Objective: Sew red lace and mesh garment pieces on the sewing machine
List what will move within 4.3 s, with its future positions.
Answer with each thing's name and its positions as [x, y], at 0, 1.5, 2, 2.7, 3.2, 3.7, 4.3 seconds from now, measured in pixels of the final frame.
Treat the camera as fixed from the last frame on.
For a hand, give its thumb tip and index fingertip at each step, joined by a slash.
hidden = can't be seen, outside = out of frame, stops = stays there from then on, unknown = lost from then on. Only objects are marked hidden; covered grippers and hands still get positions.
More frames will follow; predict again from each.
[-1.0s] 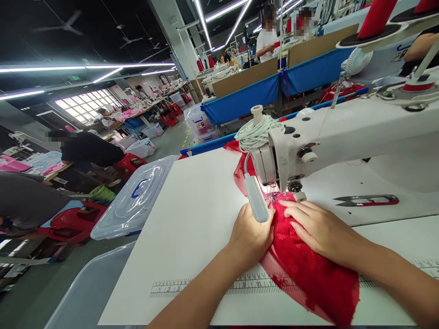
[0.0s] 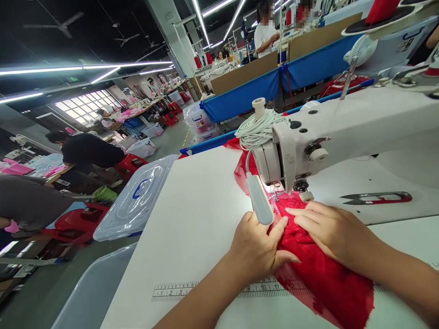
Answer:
red lace and mesh piece: [317, 263] [315, 256] [311, 252] [308, 249] [309, 246] [305, 241] [304, 240]
left hand: [304, 264]/[284, 219] [311, 268]/[289, 220] [301, 257]/[283, 213] [290, 236]/[283, 216] [300, 255]/[284, 217] [297, 250]/[282, 213] [295, 244]/[281, 209]
right hand: [313, 223]/[293, 224] [311, 225]/[295, 229] [308, 220]/[293, 221] [308, 221]/[290, 227] [312, 217]/[295, 224] [315, 216]/[293, 219] [310, 213]/[287, 212]

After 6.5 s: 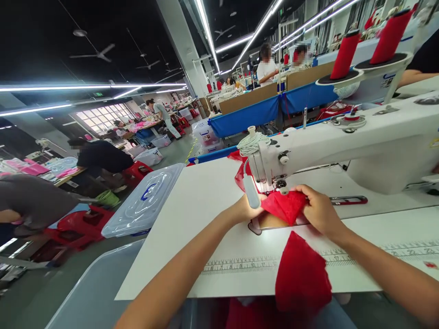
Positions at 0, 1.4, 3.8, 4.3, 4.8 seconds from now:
red lace and mesh piece: [283, 205] [284, 221] stops
left hand: [269, 207]/[263, 213] [280, 236]/[275, 222] [286, 245]/[274, 217] [284, 242]/[275, 217] [282, 241]/[275, 217]
right hand: [302, 208]/[288, 195] [294, 215]/[294, 226] unknown

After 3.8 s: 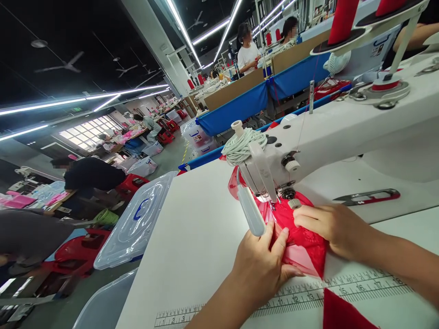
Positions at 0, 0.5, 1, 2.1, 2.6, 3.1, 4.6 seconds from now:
red lace and mesh piece: [299, 236] [299, 237] [299, 238] [296, 231] [295, 231] [295, 232] [292, 228]
left hand: [308, 276]/[284, 230] [305, 271]/[286, 231] [303, 271]/[285, 231] [300, 273]/[283, 229] [300, 271]/[280, 228] [300, 262]/[281, 226] [274, 241]/[279, 251]

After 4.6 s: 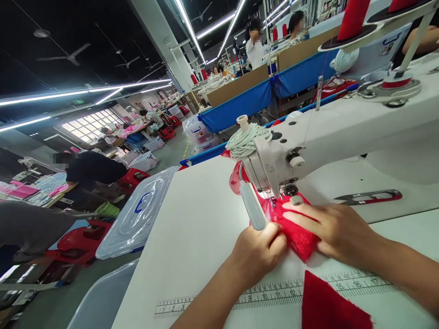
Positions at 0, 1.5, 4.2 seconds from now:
left hand: [274, 237]/[278, 246] [282, 227]/[277, 237] [302, 270]/[285, 223]

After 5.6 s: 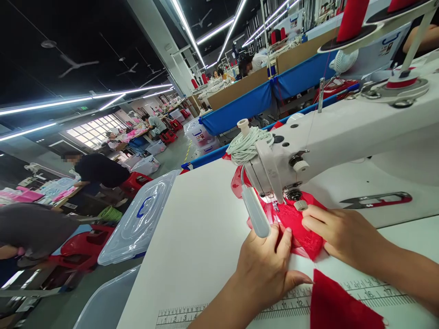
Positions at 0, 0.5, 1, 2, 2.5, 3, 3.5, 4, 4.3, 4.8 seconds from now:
red lace and mesh piece: [295, 224] [293, 223] [293, 222] [286, 214] [285, 214] [290, 221] [291, 220] [290, 220] [290, 219] [288, 216]
left hand: [324, 293]/[289, 230] [317, 278]/[285, 225] [288, 241]/[284, 239] [276, 224]/[280, 227] [287, 226]/[285, 226] [287, 239]/[288, 244] [318, 290]/[293, 237] [317, 287]/[292, 233] [314, 280]/[290, 230] [308, 266]/[285, 224]
right hand: [330, 230]/[312, 234] [327, 224]/[313, 231] [315, 230]/[300, 220] [298, 227]/[295, 232] [299, 225]/[296, 230] [320, 227]/[309, 236] [321, 228]/[314, 240] [320, 227]/[312, 236] [318, 224]/[309, 234] [318, 220]/[309, 232]

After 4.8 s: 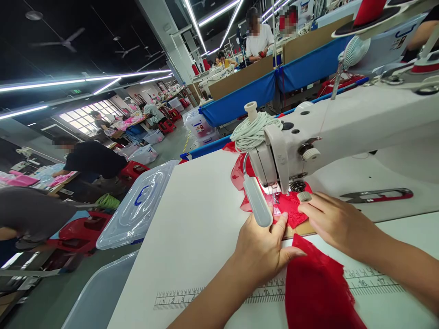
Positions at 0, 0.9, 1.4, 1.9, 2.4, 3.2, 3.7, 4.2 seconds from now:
red lace and mesh piece: [288, 207] [287, 205] [284, 204] [285, 204] [284, 204] [283, 203] stops
red lace and mesh piece: [317, 286] [317, 286] [317, 286] [317, 286] [308, 285] [309, 276] [307, 273] [306, 270]
left hand: [306, 255]/[284, 215] [319, 266]/[287, 218] [311, 258]/[285, 214] [264, 215]/[267, 227] [274, 222]/[276, 227] [320, 262]/[286, 219] [317, 255]/[284, 215] [317, 259]/[285, 216]
right hand: [317, 212]/[308, 223] [318, 212]/[305, 220] [316, 206]/[308, 217] [318, 206]/[314, 220] [300, 218]/[288, 224] [308, 220]/[289, 221] [303, 219]/[288, 218] [305, 219]/[287, 218]

